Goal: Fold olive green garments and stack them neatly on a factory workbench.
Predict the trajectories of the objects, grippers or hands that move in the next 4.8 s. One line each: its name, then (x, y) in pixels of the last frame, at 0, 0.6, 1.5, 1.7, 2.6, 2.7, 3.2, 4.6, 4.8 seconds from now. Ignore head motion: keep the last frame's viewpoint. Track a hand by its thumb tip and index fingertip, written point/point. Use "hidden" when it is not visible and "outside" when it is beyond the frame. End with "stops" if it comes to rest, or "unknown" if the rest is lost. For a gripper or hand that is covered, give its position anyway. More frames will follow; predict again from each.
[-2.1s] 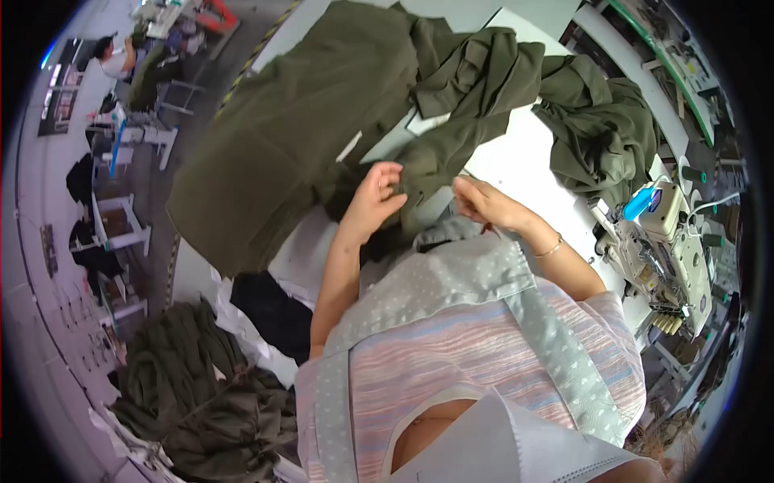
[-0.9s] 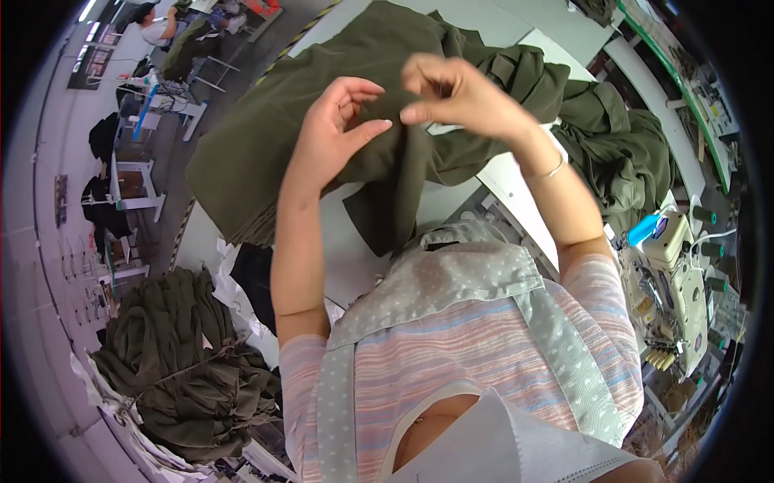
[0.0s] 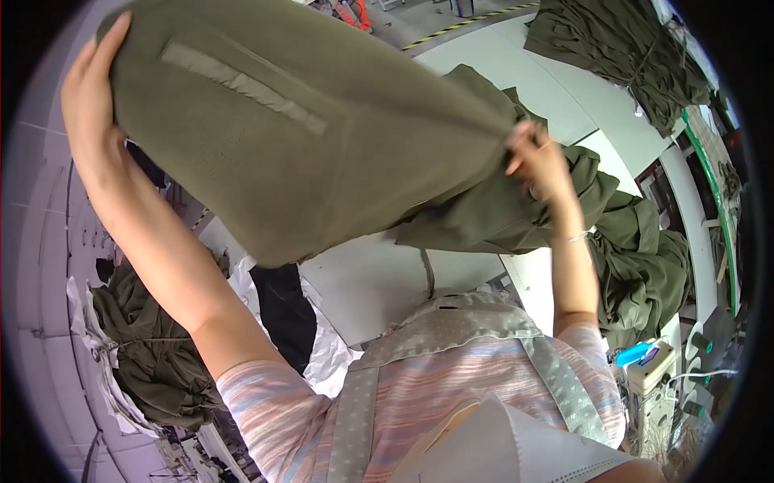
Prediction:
olive green garment panel: (308, 139) (367, 167) (393, 157) (416, 150) (407, 162) (407, 162) (407, 162) hidden hidden
olive green garment panel: (580, 187) (580, 187) (580, 187) (580, 187) (551, 243) (548, 240) (542, 244) (349, 149) (347, 141)
thread snips with red tie: (527, 175) (462, 94) hidden hidden (509, 282) (504, 284) (506, 285) (570, 119) (556, 76)
left hand: (124, 15)/(132, 20) (255, 185)/(241, 180) (283, 164)/(287, 143) (303, 164)/(302, 145) (492, 262)/(500, 252) (488, 266)/(498, 254) (487, 273)/(497, 262) (196, 145)/(188, 146) (200, 91)/(190, 88)
right hand: (513, 135)/(515, 136) (434, 96)/(432, 88) (415, 111)/(410, 102) (494, 144)/(496, 135) (516, 270)/(503, 286) (510, 265)/(499, 283) (505, 264)/(497, 279) (558, 127)/(569, 105) (553, 85)/(554, 72)

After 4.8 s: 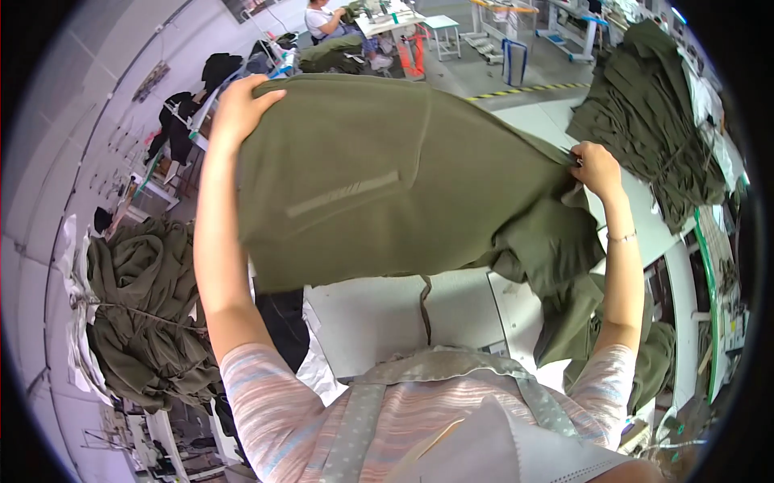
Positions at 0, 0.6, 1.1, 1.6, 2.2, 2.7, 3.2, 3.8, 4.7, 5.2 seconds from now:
olive green garment panel: (393, 181) (412, 191) (408, 208) (412, 207) (430, 203) stops
olive green garment panel: hidden hidden (567, 267) (567, 267) (567, 267) (526, 329) (523, 340) (459, 331) (456, 323) (457, 323)
thread snips with red tie: (578, 161) (559, 193) hidden hidden (563, 234) (529, 296) (479, 364) (484, 330) stops
left hand: (279, 92)/(270, 86) (280, 237)/(283, 227) (331, 221)/(333, 198) (342, 214)/(330, 186) (337, 204)/(328, 177) (542, 288)/(552, 282) (542, 294)/(538, 284) (478, 311)/(487, 297) (474, 310)/(479, 298) (472, 312)/(478, 300)
right hand: (574, 169)/(577, 157) (559, 199)/(555, 181) (502, 194)/(490, 185) (508, 164)/(501, 159) (560, 241)/(569, 229) (462, 359)/(466, 345) (469, 369)/(470, 360) (488, 311)/(478, 323) (482, 302)/(477, 318) (484, 303)/(480, 317)

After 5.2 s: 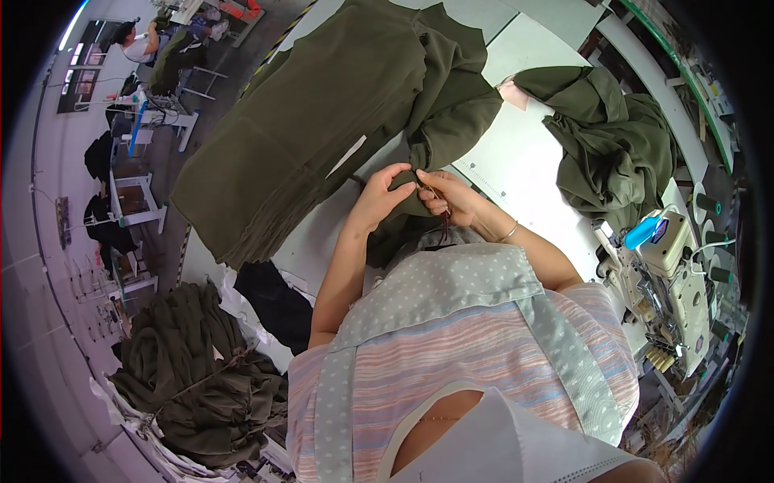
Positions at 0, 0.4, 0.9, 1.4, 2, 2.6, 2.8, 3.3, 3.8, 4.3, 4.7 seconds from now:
olive green garment panel: (406, 205) (413, 197) (376, 159) (289, 98) (212, 120) (226, 129) (252, 188) (240, 75) (305, 118) (323, 118) (315, 101)
olive green garment panel: (457, 115) (457, 115) (457, 115) (457, 115) (457, 115) (457, 115) (457, 115) (457, 115) (457, 115) (457, 115) (458, 141)
thread snips with red tie: (435, 196) (423, 164) (382, 76) outside (416, 96) outside (518, 41) outside hidden hidden hidden
left hand: (414, 186)/(414, 168) (397, 180)/(397, 173) (279, 128)/(267, 129) (164, 84)/(135, 76) (58, 119)/(48, 122) (97, 249)/(98, 245) (165, 354)/(153, 337) (69, 224)/(81, 243) (220, 269)/(217, 251) (213, 265)/(212, 248) (273, 190)/(280, 167)
right hand: (419, 169)/(424, 186) (423, 170)/(424, 179) (354, 128)/(364, 86) outside (400, 108)/(405, 93) outside (505, 39)/(496, 32) outside (418, 81)/(401, 76) (442, 87)/(431, 74) (465, 162)/(469, 152)

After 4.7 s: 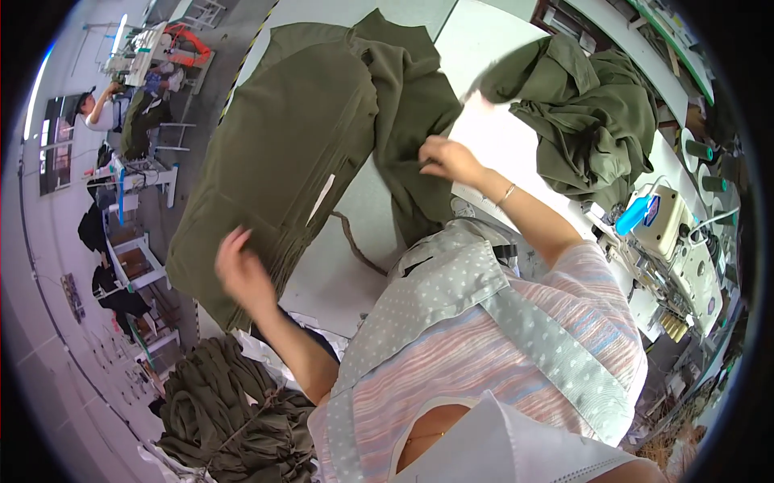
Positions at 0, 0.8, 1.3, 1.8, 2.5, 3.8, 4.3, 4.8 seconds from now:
olive green garment panel: (414, 151) (379, 267) hidden hidden (355, 270) (361, 281) (358, 302) (254, 274)
olive green garment panel: (532, 72) (443, 110) (299, 311) (265, 252) (372, 176) stops
olive green garment panel: hidden hidden (458, 93) hidden (472, 65) stops
pale pink fabric strip: (476, 106) (395, 199) (268, 334) (221, 387) (280, 357) stops
thread snips with red tie: hidden hidden hidden hidden hidden hidden (382, 240) (302, 137)
left hand: (247, 255)/(246, 233) (318, 182)/(329, 188) (256, 230)/(277, 224) (274, 274)/(274, 272) (356, 219)/(355, 195) (363, 226)/(363, 201) (330, 240)/(305, 205) (245, 222)/(243, 204)
right hand: (427, 170)/(428, 158) (499, 158)/(489, 164) (496, 61)/(486, 62) unknown

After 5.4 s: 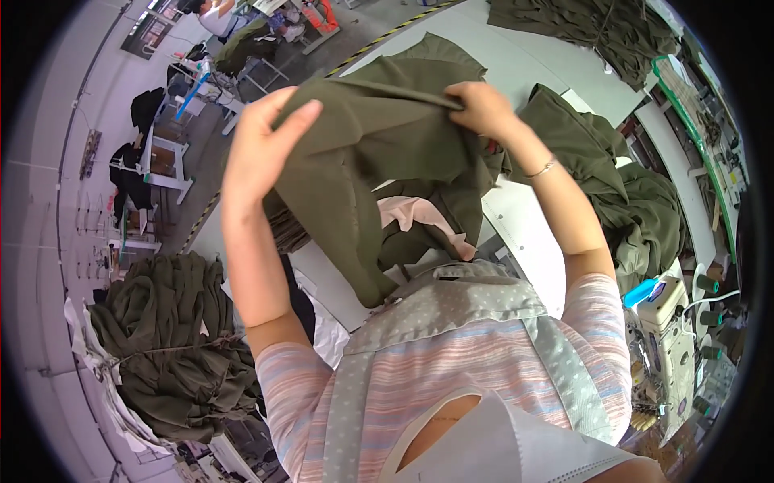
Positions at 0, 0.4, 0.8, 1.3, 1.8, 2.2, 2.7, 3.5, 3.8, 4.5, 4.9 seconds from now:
olive green garment panel: (369, 151) (466, 169) (359, 168) (334, 130) (214, 40) (348, 147) (353, 143) (356, 162) (349, 156) (347, 148) (347, 148)
olive green garment panel: (441, 229) (441, 229) (441, 229) (441, 229) (441, 229) (441, 229) (441, 229) (441, 229) (441, 229) (441, 229) (414, 178)
pale pink fabric strip: (417, 215) (417, 215) (417, 215) (417, 215) (417, 215) (417, 215) (417, 215) (417, 215) (417, 215) (398, 205) (337, 188)
thread snips with red tie: (487, 139) (627, 97) (570, 57) (548, 27) (516, 60) (495, 83) (496, 99) (355, 131) (383, 144) (469, 192) (405, 244)
left hand: (322, 105)/(318, 106) (320, 272)/(311, 258) (168, 228)/(163, 224) (157, 175)/(151, 180) (86, 120)/(85, 122) (244, 229)/(241, 224) (259, 239)/(256, 231) (284, 165)/(264, 148) (278, 161)/(257, 144) (408, 221)/(414, 210) (309, 214)/(320, 206)
right hand: (459, 112)/(450, 93) (605, 84)/(596, 61) (559, 52)/(551, 39) (532, 25)/(530, 20) unknown

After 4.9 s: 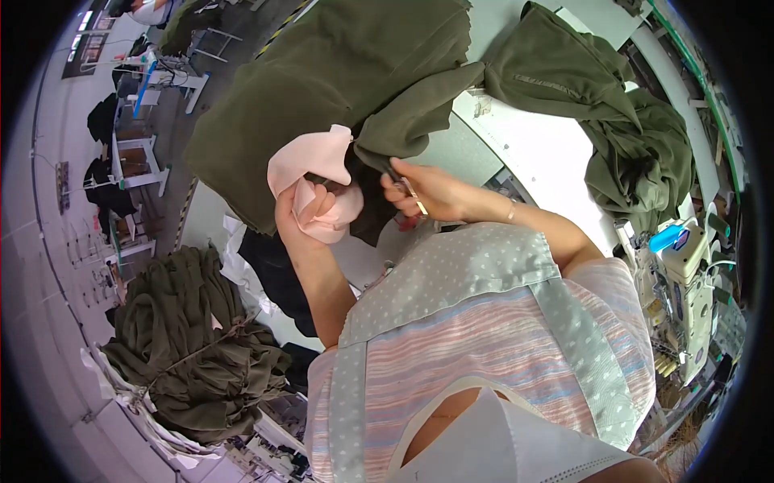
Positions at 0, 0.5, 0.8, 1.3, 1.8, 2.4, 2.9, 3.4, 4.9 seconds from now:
olive green garment panel: (411, 121) (409, 125) (377, 161) stops
pale pink fabric strip: (314, 175) (313, 199) (319, 204) (399, 110) (339, 89) (353, 90) (333, 158) (359, 140) outside
thread snips with red tie: (409, 193) (367, 185) (380, 187) (421, 58) outside (395, 17) (337, 136) (337, 100) outside
left hand: (291, 183)/(302, 170) (280, 202)/(292, 193) (287, 202)/(301, 193) (360, 191)/(354, 178) (273, 214)/(274, 201) (236, 139)/(255, 141) (292, 109)/(310, 120) (290, 120)/(285, 121) (103, 159)/(96, 139)
right hand: (395, 156)/(389, 184) (350, 155)/(348, 176) (365, 139)/(362, 161) (420, 58)/(410, 44) outside (389, 3)/outside (319, 129)/(306, 118) (316, 110)/(313, 98) outside

